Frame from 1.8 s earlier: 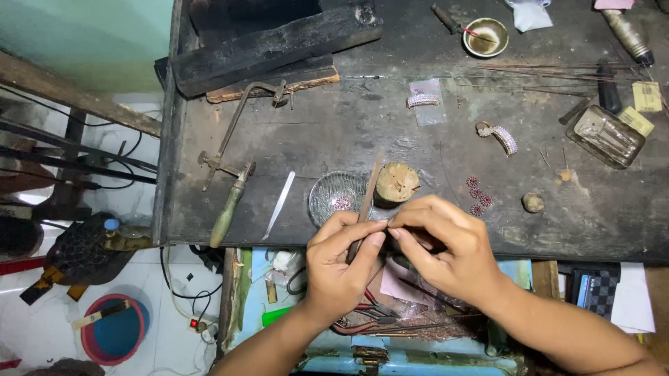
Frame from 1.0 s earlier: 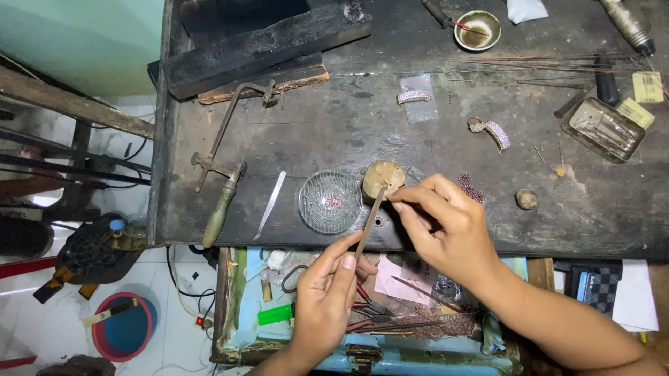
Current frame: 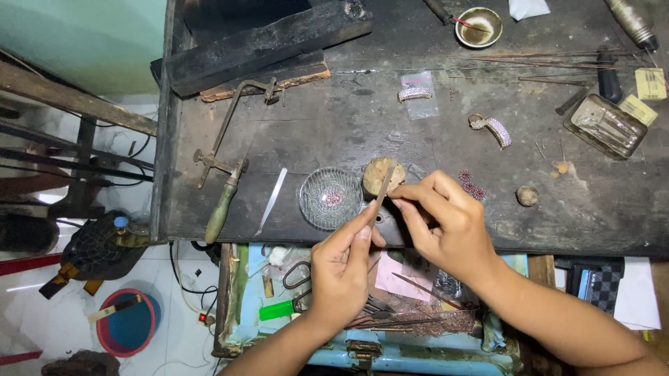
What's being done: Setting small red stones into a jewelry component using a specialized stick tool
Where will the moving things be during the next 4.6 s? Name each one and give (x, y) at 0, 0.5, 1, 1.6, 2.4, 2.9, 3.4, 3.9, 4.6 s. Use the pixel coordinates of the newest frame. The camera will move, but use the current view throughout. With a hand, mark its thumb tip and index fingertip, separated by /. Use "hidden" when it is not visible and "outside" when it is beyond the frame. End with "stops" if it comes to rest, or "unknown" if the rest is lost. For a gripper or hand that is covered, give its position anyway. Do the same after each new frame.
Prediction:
flat metal hand file: (374, 213) (367, 230) (372, 215) (372, 219) (372, 221) (372, 191) (356, 197) (309, 178) (306, 173)
thin metal pin tool: (392, 198) (391, 197) (392, 196) (390, 197) (391, 196) (392, 198) (375, 228) (425, 172) (429, 204)
left hand: (366, 231)/(375, 204) (359, 253)/(364, 224) (361, 244)/(367, 213) (364, 241)/(371, 213) (360, 246)/(372, 223) (356, 220)/(373, 193) (359, 228)/(366, 223) (318, 202)/(326, 195) (314, 197)/(324, 191)
right hand: (400, 199)/(393, 194) (399, 200)/(397, 193) (399, 200)/(397, 191) (399, 198)/(396, 192) (399, 200)/(397, 195) (398, 200)/(398, 197) (385, 232)/(382, 228) (437, 174)/(431, 172) (438, 205)/(435, 202)

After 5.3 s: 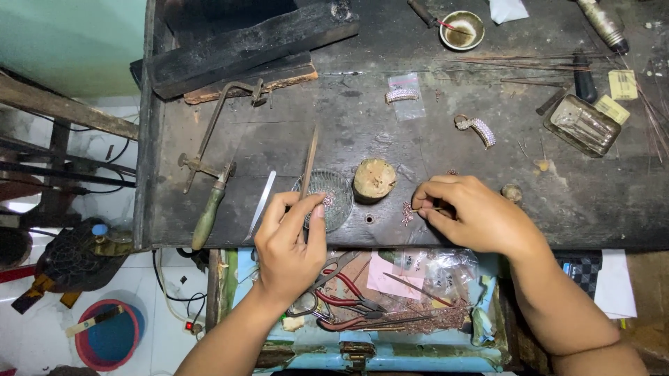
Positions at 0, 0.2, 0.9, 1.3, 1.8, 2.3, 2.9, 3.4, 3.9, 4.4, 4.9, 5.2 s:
flat metal hand file: (305, 182) (312, 188) (349, 211) (346, 210) (345, 212) (350, 213) (351, 210) (354, 234) (360, 232) (367, 214) (364, 225) (369, 213)
thin metal pin tool: (418, 210) (414, 208) (376, 237) (373, 236) (373, 238) (373, 235) (373, 231) (385, 198) stops
left hand: (315, 207)/(325, 200) (320, 214)/(332, 207) (369, 241)/(362, 229) (361, 240)/(357, 231) (364, 241)/(363, 235) (362, 237)/(369, 228) (363, 229)/(371, 227) (341, 254)/(349, 224) (349, 259)/(356, 231) (358, 233)/(368, 206) (355, 249)/(361, 221) (360, 233)/(368, 206)
right hand: (427, 214)/(424, 211) (424, 211)/(418, 207) (387, 238)/(379, 232) (383, 242)/(376, 232) (382, 243)/(379, 233) (382, 240)/(381, 232) (382, 231)/(377, 231) (392, 200)/(387, 194) (390, 201)/(384, 194) (391, 200)/(385, 194) (393, 199)/(394, 197) (392, 201)/(393, 198)

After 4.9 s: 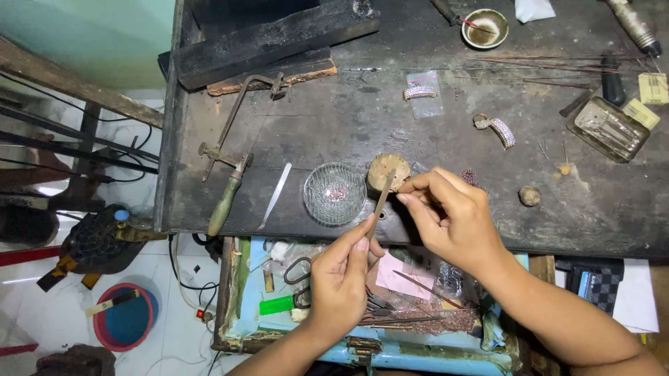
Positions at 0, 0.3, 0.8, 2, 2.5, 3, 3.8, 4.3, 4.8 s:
flat metal hand file: (374, 220) (380, 209) (374, 217) (372, 224) (378, 201) (385, 194) (331, 181) (317, 169) (321, 173)
thin metal pin tool: (397, 193) (397, 194) (396, 193) (397, 192) (397, 192) (397, 191) (390, 211) (432, 191) (429, 198)
left hand: (365, 244)/(372, 217) (370, 228)/(379, 201) (365, 240)/(374, 210) (359, 251)/(369, 224) (370, 228)/(377, 203) (369, 220)/(383, 194) (338, 201)/(348, 199) (323, 196)/(330, 178) (326, 196)/(339, 181)
right hand: (404, 195)/(406, 194) (404, 197)/(405, 194) (403, 195)/(404, 192) (404, 195)/(403, 191) (404, 196)/(403, 192) (404, 195)/(405, 192) (403, 210)/(393, 203) (437, 192)/(434, 191) (436, 201)/(430, 192)

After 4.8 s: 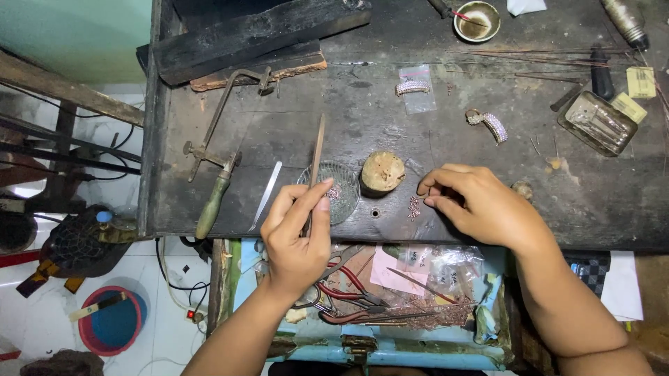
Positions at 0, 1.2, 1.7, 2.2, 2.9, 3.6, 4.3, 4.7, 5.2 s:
flat metal hand file: (314, 174) (366, 208) (353, 206) (362, 201) (352, 208) (367, 231) (374, 213) (369, 212) (374, 210)
thin metal pin tool: (423, 196) (384, 236) (381, 231) (382, 234) (388, 221) (394, 197) stops
left hand: (319, 198)/(333, 183) (377, 234)/(379, 223) (365, 231)/(369, 224) (370, 231)/(377, 226) (365, 225)/(371, 206) (353, 258)/(365, 230) (363, 236)/(375, 212) (358, 238)/(367, 210) (365, 230)/(375, 204)
right hand: (431, 200)/(424, 191) (393, 239)/(386, 236) (391, 237)/(379, 225) (388, 239)/(393, 234) (395, 219)/(390, 217) (399, 199)/(394, 192) (403, 199)/(394, 192) (401, 197)/(399, 190) (401, 197)/(402, 194)

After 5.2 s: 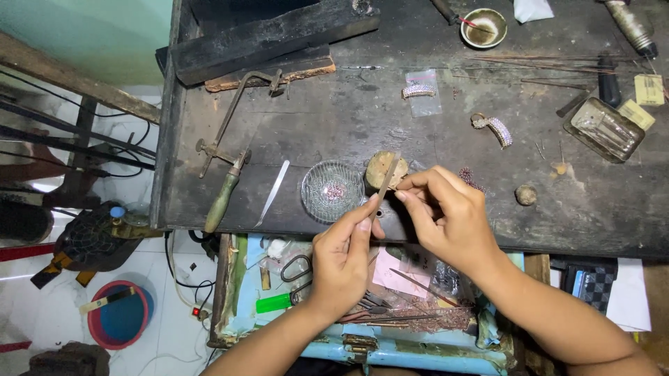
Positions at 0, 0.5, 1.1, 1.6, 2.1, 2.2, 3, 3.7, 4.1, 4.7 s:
flat metal hand file: (376, 205) (375, 205) (375, 201) (380, 193) (366, 199) (363, 196) (314, 173) (312, 165) (312, 165) (335, 188)
thin metal pin tool: (395, 191) (394, 190) (394, 190) (397, 189) (381, 230) (380, 231) (430, 173) (427, 200) (427, 200) (420, 204)
left hand: (367, 223)/(378, 199) (363, 228)/(374, 204) (365, 229)/(372, 204) (369, 216)/(384, 195) (375, 234)/(378, 221) (373, 233)/(376, 225) (328, 200)/(329, 176) (323, 192)/(330, 175) (322, 193)/(330, 176) (355, 215)/(352, 199)
right hand: (403, 192)/(404, 189) (401, 193)/(404, 192) (404, 192)/(405, 193) (403, 187)/(403, 197) (393, 228)/(388, 233) (393, 227)/(388, 232) (448, 175)/(437, 175) (437, 200)/(431, 197) (437, 201)/(430, 200) (428, 202)/(419, 202)

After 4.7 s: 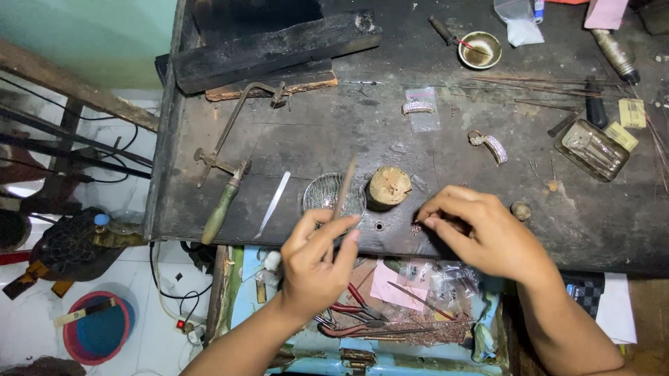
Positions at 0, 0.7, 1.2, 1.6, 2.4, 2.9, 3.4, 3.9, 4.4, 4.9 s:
flat metal hand file: (339, 206) (365, 217) (358, 219) (362, 234) (372, 242) (377, 225) (380, 220) (379, 226) (376, 224) (372, 233)
thin metal pin tool: (420, 221) (386, 242) (383, 232) (396, 207) stops
left hand: (358, 233)/(356, 217) (378, 248)/(378, 239) (365, 244)/(371, 226) (350, 254)/(359, 225) (364, 266)/(369, 239) (370, 245)/(375, 216) (375, 243)/(379, 216) (372, 245)/(378, 218) (369, 245)/(374, 217) (367, 250)/(371, 222)
right hand: (428, 220)/(419, 220) (395, 245)/(390, 241) (394, 236)/(390, 227) (403, 212)/(400, 204) (404, 211)/(398, 205) (405, 209)/(400, 204) stops

